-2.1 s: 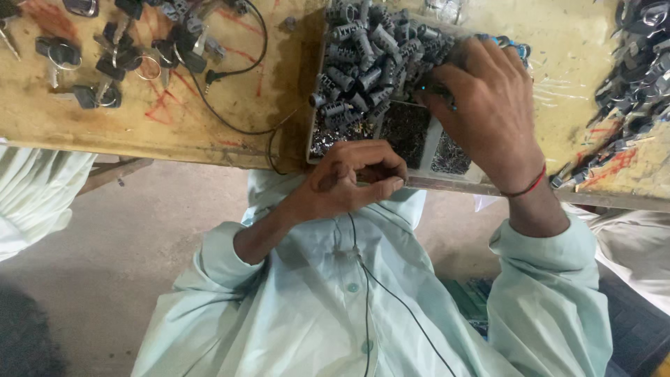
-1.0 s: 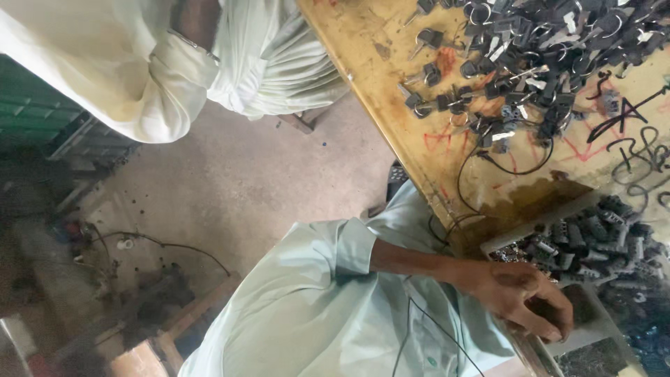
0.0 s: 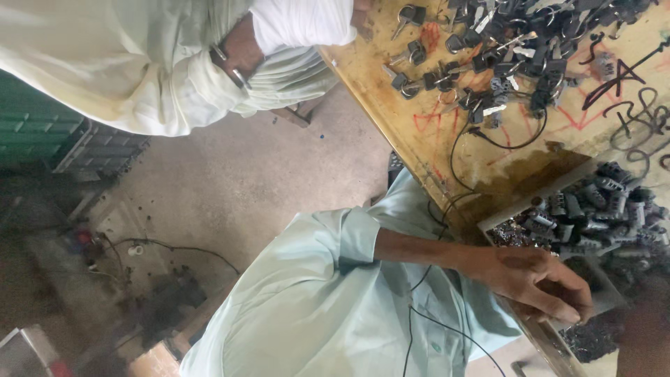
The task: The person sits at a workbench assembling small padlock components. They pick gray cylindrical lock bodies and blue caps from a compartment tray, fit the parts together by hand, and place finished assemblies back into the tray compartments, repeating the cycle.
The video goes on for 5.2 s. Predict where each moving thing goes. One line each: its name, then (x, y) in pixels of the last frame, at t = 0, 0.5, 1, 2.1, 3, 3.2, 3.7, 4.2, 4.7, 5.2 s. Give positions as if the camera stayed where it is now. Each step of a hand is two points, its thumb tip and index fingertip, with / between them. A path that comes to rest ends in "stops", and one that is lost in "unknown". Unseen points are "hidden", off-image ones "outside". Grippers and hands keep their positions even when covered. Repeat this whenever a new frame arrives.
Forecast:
gray lock cylinder: hidden hidden hidden hidden hidden hidden hidden hidden (504, 289) (512, 319)
blue lock cap: hidden hidden hidden hidden hidden hidden (525, 322) (518, 312) (511, 302) (517, 328)
left hand: (579, 321)/(585, 329) (575, 326)/(575, 331) (590, 322)/(592, 331) (535, 314)/(542, 303) (527, 310)/(544, 311) (522, 307)/(543, 309) (511, 317)/(524, 316) (507, 322)/(545, 318) (498, 295)/(530, 296) (496, 319)/(537, 318)
right hand: (593, 315)/(591, 296) (596, 320)/(597, 299) (587, 321)/(593, 298) (532, 326)/(553, 308) outside outside (533, 331)/(537, 324) (513, 320)/(531, 312) outside (537, 355)/(549, 341)

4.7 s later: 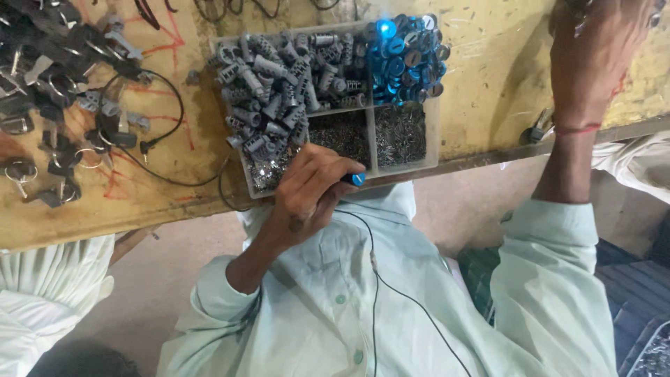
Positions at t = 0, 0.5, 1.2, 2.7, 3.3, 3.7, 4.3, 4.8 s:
black-headed keys on a ring: hidden (400, 186) (414, 175) (480, 103) stops
gray lock cylinder: (343, 178) (369, 188) (371, 192) hidden hidden hidden hidden hidden
blue lock cap: (357, 179) (377, 188) hidden hidden hidden hidden hidden hidden
left hand: (351, 181)/(354, 165) (369, 196)/(374, 172) (390, 203)/(385, 161) (380, 133)/(380, 115) (392, 119)/(400, 112) (398, 134)/(403, 124) (398, 127)/(400, 115) (400, 129)/(400, 122)
right hand: (585, 11)/outside (414, 179)/(405, 164) (434, 175)/(415, 138) (412, 106)/(409, 104) (426, 97)/(409, 95) (411, 108)/(400, 90) (438, 85)/(437, 68) (437, 91)/(437, 75)

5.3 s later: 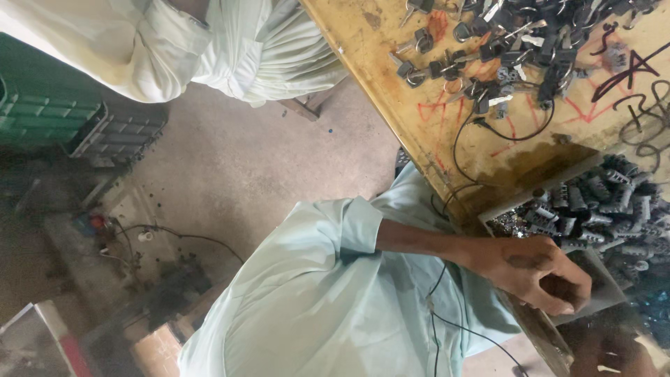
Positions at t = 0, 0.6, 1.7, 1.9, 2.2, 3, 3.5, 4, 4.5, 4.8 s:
gray lock cylinder: hidden hidden hidden hidden hidden (530, 322) (527, 323) (521, 325) (511, 318) (507, 320)
left hand: (565, 315)/(568, 310) (573, 318)/(581, 312) (550, 334)/(553, 328) (523, 323)/(529, 321) (511, 319)/(515, 321) (524, 316)/(517, 312) (524, 317)/(510, 310) (518, 321)/(504, 311) (511, 314)/(490, 302) (504, 316)/(484, 301)
right hand: (582, 330)/(590, 319) (601, 324)/(600, 321) (554, 340)/(555, 348) (523, 335)/(537, 339) (513, 333)/(538, 327) (509, 324)/(539, 320) (525, 322)/(539, 304) (522, 330)/(538, 316) (513, 321)/(529, 311) (505, 319)/(527, 311)

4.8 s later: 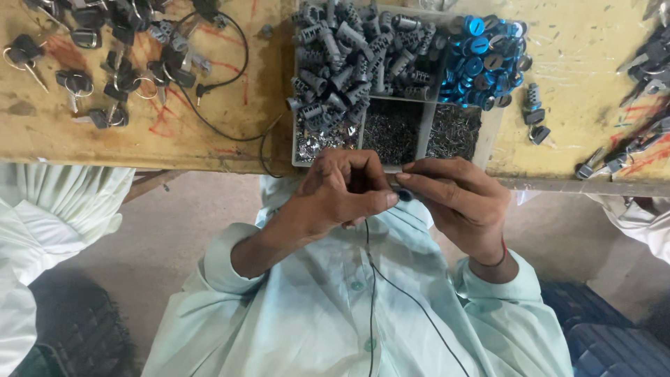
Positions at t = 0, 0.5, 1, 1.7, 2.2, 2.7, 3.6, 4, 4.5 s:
black-headed keys on a ring: (537, 126) (537, 126) (537, 126) (537, 126) (537, 126) (537, 126) (541, 137) (538, 171) (418, 169)
gray lock cylinder: (533, 95) (533, 95) (533, 95) (533, 95) (533, 95) (533, 95) (525, 98) (507, 148) (401, 140)
blue lock cap: (534, 107) (534, 107) (534, 107) (534, 107) (534, 107) (534, 107) (528, 110) (516, 151) hidden
gray lock cylinder: (404, 195) (397, 192) (401, 176) hidden hidden (409, 178) (397, 187) (405, 185) hidden
blue lock cap: hidden hidden hidden hidden (441, 174) (422, 175) (410, 190) (417, 187) hidden
left hand: (394, 199)/(379, 199) (392, 190)/(383, 186) (389, 175)/(383, 177) (398, 193)/(401, 178) (400, 185)/(401, 180) (404, 192)/(397, 189) (407, 195)/(416, 172) (410, 193)/(419, 169) (401, 198)/(401, 179)
right hand: (408, 191)/(406, 176) (412, 196)/(407, 177) (416, 179)/(415, 166) (474, 105)/(476, 93) (444, 177)/(440, 161) (438, 173)/(436, 167) (546, 148)/(559, 154) (516, 181)/(553, 168) (423, 192)/(442, 178)

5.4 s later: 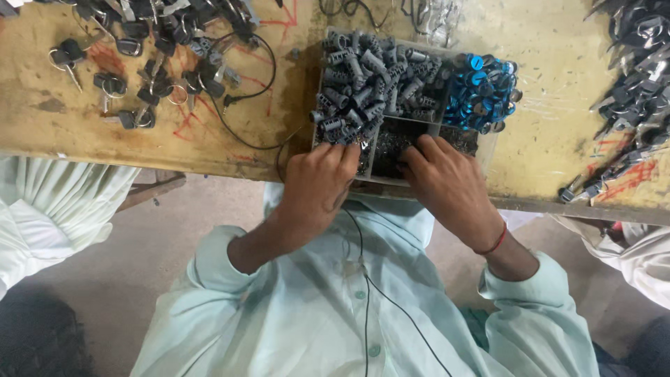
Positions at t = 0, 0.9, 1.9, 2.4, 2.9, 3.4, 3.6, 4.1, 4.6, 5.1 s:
left hand: (347, 172)/(348, 163) (360, 169)/(365, 158) (401, 195)/(411, 178) (392, 191)/(394, 184) (405, 191)/(412, 182) (403, 200)/(407, 191) (404, 195)/(406, 183) (404, 199)/(407, 188) (399, 196)/(403, 194) (406, 196)/(405, 194)
right hand: (403, 172)/(409, 159) (424, 163)/(422, 157) (418, 188)/(415, 188) (444, 178)/(453, 176) (417, 196)/(429, 190) (419, 202)/(428, 194) (419, 199)/(430, 193) (422, 199)/(426, 195) (427, 97)/(440, 87) (419, 194)/(428, 182)

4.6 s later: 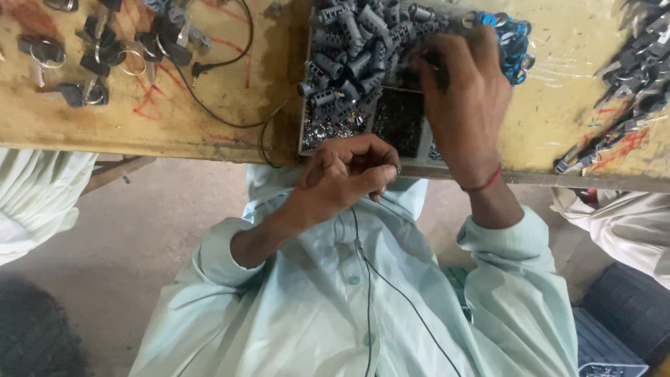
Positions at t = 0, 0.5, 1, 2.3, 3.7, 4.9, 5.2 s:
gray lock cylinder: hidden (416, 168) (403, 164) (413, 172) (376, 157) (391, 184) (540, 97)
blue lock cap: hidden hidden hidden (428, 175) (390, 162) (406, 187) (534, 107)
left hand: (394, 173)/(398, 169) (402, 173)/(400, 171) (402, 173)/(393, 173) (401, 188)/(409, 180) (386, 168)/(402, 150) (406, 199)/(417, 163) (337, 155)/(338, 142)
right hand: (426, 62)/(441, 51) (414, 169)/(424, 156) (426, 169)/(415, 156) (436, 183)/(431, 167) (612, 23)/(636, 16) (424, 199)/(424, 151) (504, 143)/(527, 112)

